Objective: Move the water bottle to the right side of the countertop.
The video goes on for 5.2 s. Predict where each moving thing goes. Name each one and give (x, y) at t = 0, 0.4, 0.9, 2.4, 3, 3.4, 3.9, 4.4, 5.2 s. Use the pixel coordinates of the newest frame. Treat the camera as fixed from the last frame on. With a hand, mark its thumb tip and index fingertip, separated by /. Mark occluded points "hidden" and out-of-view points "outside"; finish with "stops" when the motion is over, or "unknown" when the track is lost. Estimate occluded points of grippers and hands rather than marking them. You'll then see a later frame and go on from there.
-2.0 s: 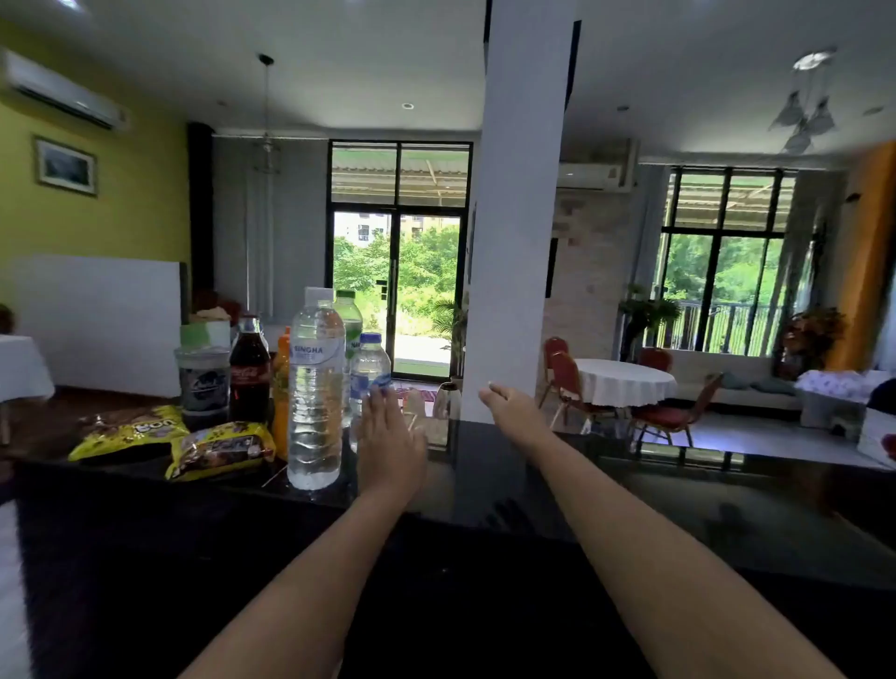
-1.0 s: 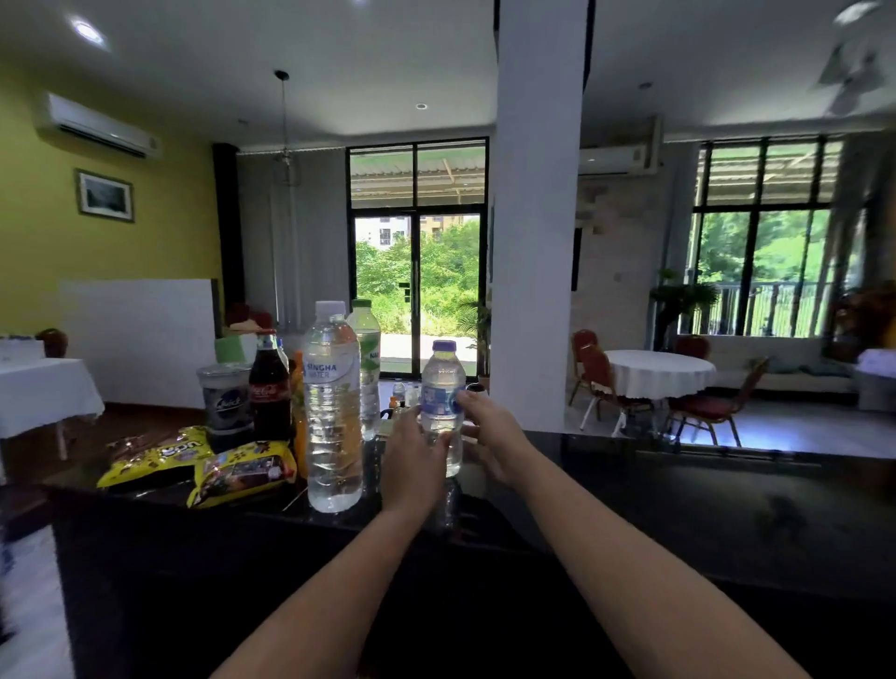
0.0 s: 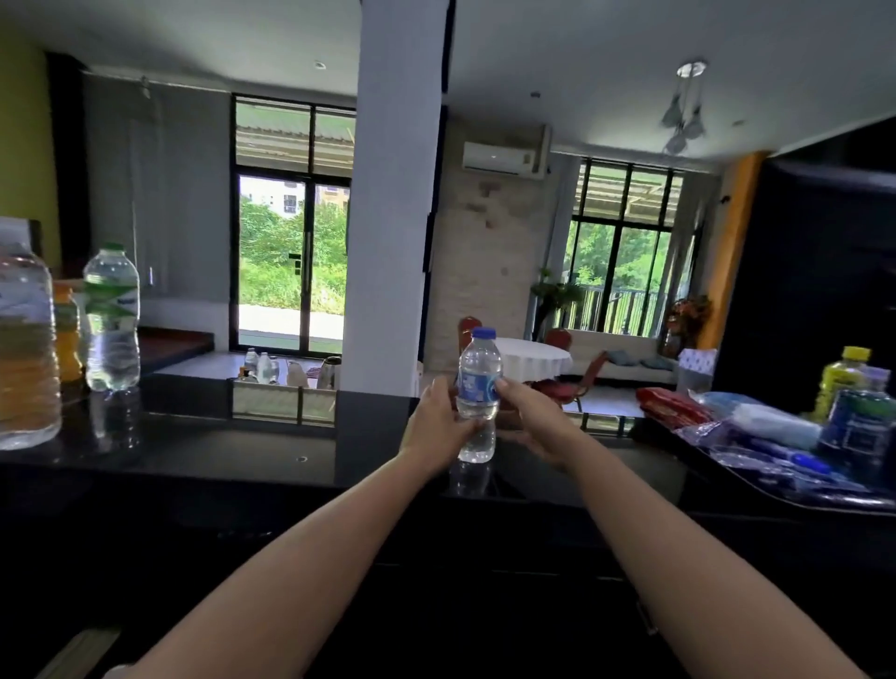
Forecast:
small blue-capped water bottle: (479, 395) (473, 388) (472, 371) stops
tall white-capped water bottle: (21, 343) (21, 343) (21, 343) (21, 343) (20, 340) (42, 340) (187, 321) (415, 362) (437, 350)
left hand: (489, 420)/(465, 398) (470, 427)/(459, 392) (474, 404)/(462, 385) (66, 366)/(47, 313) (7, 314)/outside (32, 313)/(11, 291) (186, 300)/(160, 280) (419, 346)/(396, 328) (443, 335)/(421, 319)
right hand: (494, 382)/(478, 381) (482, 425)/(472, 405) (480, 402)/(470, 391) (206, 399)/(237, 370) outside/(44, 348) outside/(49, 358) (158, 373)/(202, 339) (387, 406)/(407, 379) (419, 384)/(446, 379)

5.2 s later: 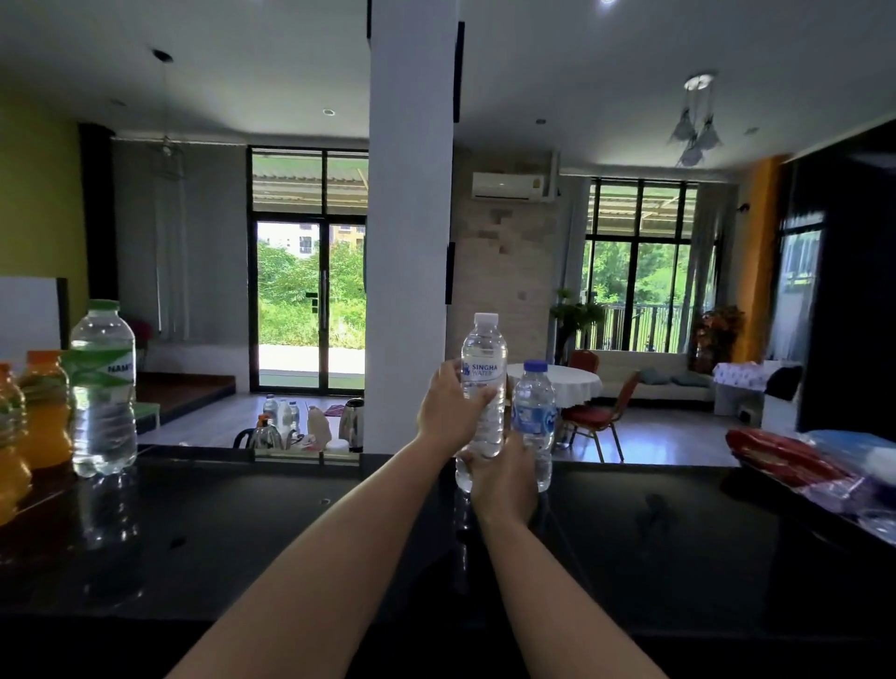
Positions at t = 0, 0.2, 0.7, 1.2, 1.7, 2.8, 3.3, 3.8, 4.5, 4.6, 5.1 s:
green-capped water bottle: (102, 389) (102, 389) (102, 389) (102, 389) (102, 389) (99, 351) (217, 383) (388, 426) (433, 400) stops
left hand: (493, 387)/(464, 367) (497, 386)/(469, 366) (462, 413)/(443, 380) (239, 455)/(219, 409) (71, 367)/(55, 321) (91, 308)/(82, 273) (207, 328)/(202, 290) (394, 399)/(383, 337) (434, 379)/(425, 330) (435, 380)/(426, 330) (421, 410)/(404, 348)
right hand: (468, 449)/(499, 440) (474, 448)/(504, 439) (485, 460)/(511, 448) (370, 491)/(402, 445) (154, 460)/(202, 421) (71, 403)/(124, 379) (201, 446)/(260, 407) (362, 483)/(394, 457) (420, 446)/(453, 428) (422, 447)/(454, 431) (423, 443)/(451, 441)

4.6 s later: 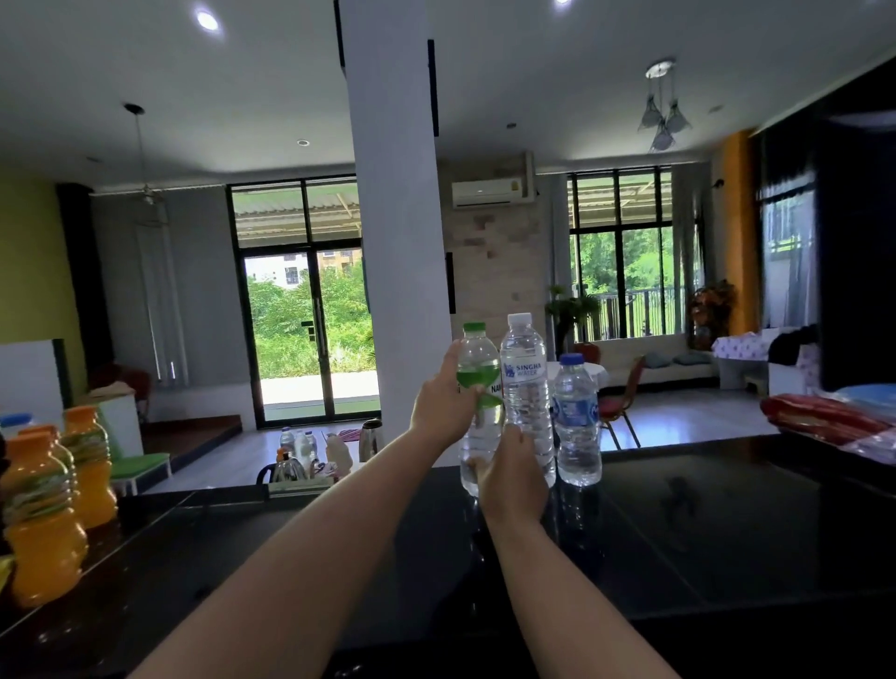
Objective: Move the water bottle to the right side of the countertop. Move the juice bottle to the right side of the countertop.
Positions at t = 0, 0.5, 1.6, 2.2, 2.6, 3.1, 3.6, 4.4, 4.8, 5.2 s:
orange juice bottle: (41, 518) (41, 518) (26, 519) (61, 509) (214, 476) (451, 472) (476, 469) (452, 449) stops
orange juice bottle: (60, 458) (60, 458) (60, 458) (46, 502) (143, 474) (384, 463) (428, 448) (430, 445) stops
left hand: (477, 386)/(460, 338) (470, 417)/(442, 359) outside/(16, 405) (20, 451)/(19, 429) (131, 412)/(127, 393) (384, 399)/(382, 379) (428, 394)/(430, 378) (429, 395)/(437, 370) (427, 400)/(429, 370) (423, 408)/(427, 386)
right hand: (473, 454)/(501, 435) (476, 450)/(501, 444) (2, 564)/(50, 532) (33, 554)/(60, 541) (197, 516)/(212, 510) (437, 517)/(457, 502) (453, 511)/(484, 492) (431, 483)/(460, 469) (427, 483)/(457, 464) (427, 489)/(450, 470)

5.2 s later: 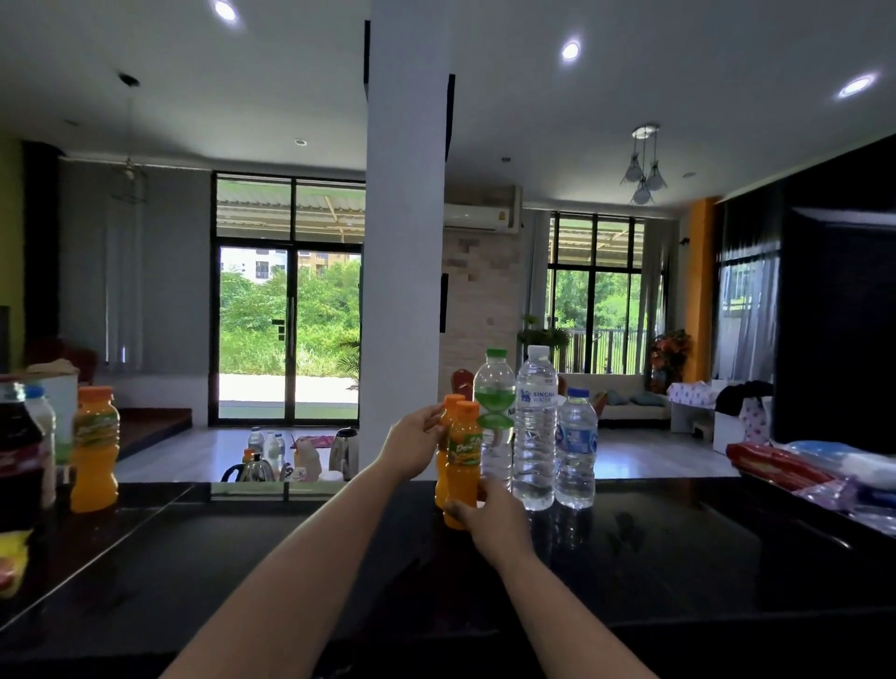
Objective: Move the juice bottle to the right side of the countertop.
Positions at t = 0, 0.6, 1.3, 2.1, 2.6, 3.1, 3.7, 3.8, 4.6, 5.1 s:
orange juice bottle: (445, 454) (444, 433) stops
orange juice bottle: (94, 449) (94, 449) (94, 449) (91, 447) (124, 437) (322, 455) (479, 500) (477, 499) (468, 474) (467, 473)
left hand: (443, 422)/(446, 402) (325, 476)/(303, 438) (83, 416)/(109, 367) (91, 391)/(81, 391) (138, 374)/(146, 362) (331, 386)/(338, 366) (480, 446)/(487, 419) (485, 456)/(485, 416) (484, 441)/(477, 404) (478, 440)/(471, 400)
right hand: (444, 498)/(463, 482) (412, 538)/(449, 496) (137, 507)/(184, 482) (69, 467)/(103, 455) (93, 451)/(131, 435) (308, 476)/(335, 458) (469, 532)/(475, 507) (466, 534)/(474, 506) (458, 511)/(472, 478) (458, 518)/(465, 503)

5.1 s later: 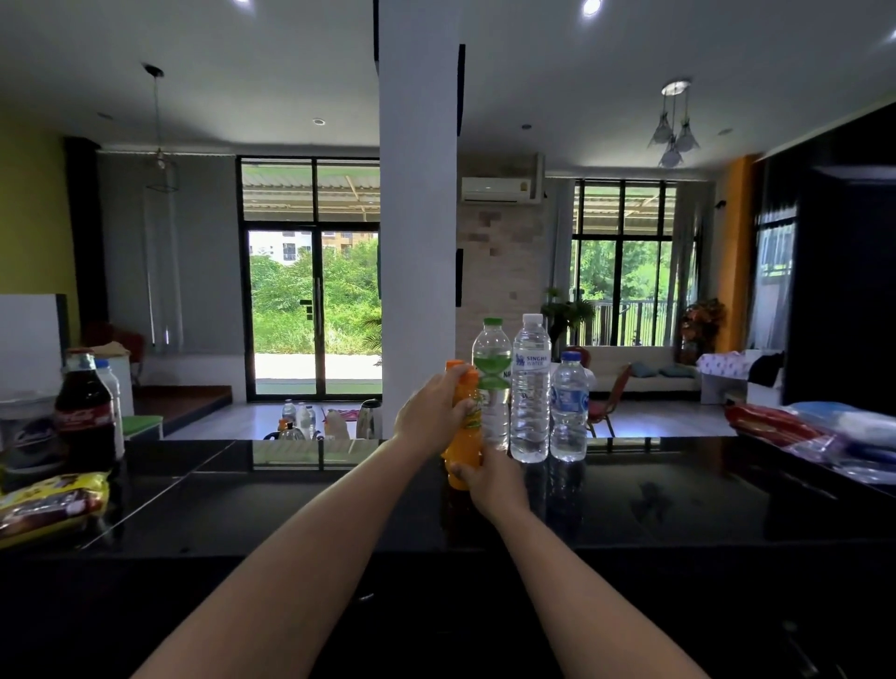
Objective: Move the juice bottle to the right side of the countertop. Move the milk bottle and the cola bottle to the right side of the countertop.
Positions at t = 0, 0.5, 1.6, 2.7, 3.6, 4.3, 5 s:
blue-capped milk bottle: (111, 406) (111, 406) (111, 406) (110, 417) (348, 423) (364, 417) (386, 411)
cola bottle: (84, 416) (84, 416) (84, 416) (70, 417) (359, 416) (372, 410) (389, 411)
left hand: (472, 398)/(466, 364) (427, 431)/(416, 380) outside (102, 372)/(95, 363) (347, 375)/(343, 365) (349, 416)/(366, 356) (373, 415)/(381, 353)
right hand: (455, 465)/(463, 453) (445, 483)/(479, 442) (120, 411)/(171, 383) (95, 368)/(121, 353) (367, 372)/(386, 357) (394, 382)/(395, 343) (413, 375)/(416, 339)

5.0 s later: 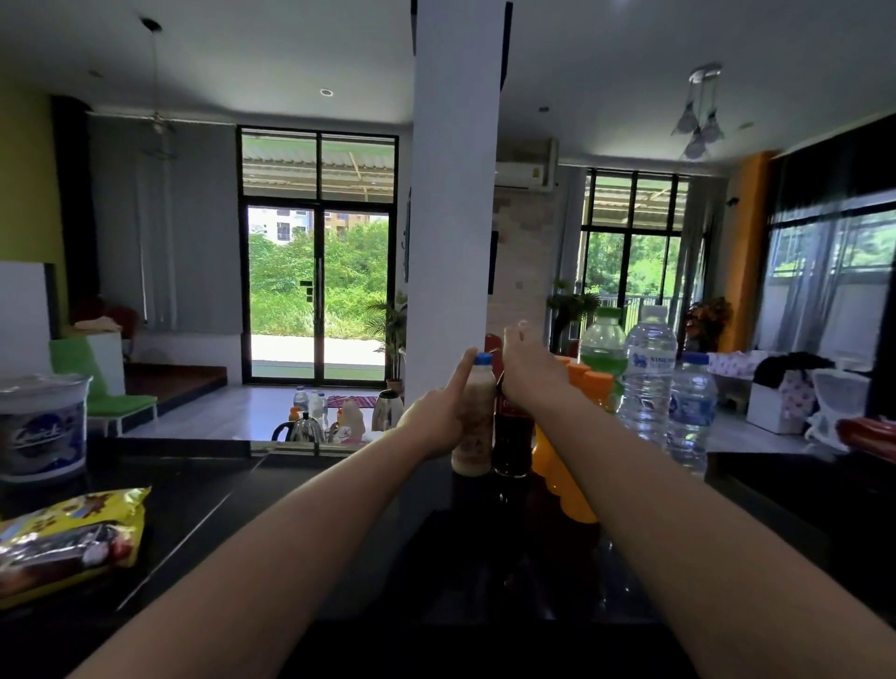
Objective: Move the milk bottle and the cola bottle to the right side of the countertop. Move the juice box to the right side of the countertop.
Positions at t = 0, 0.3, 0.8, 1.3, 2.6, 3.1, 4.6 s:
cola bottle: (512, 423) (534, 448) stops
pink and white drink carton: hidden hidden outside outside outside outside (362, 612)
orange drink carton: hidden hidden outside outside outside outside (498, 637)
left hand: (457, 421)/(470, 346) (452, 428)/(437, 372) (448, 556)/(430, 483) outside outside outside (362, 656)/(383, 584)
right hand: (507, 373)/(508, 329) (493, 384)/(502, 331) (465, 519)/(481, 461) outside outside outside (479, 657)/(462, 573)

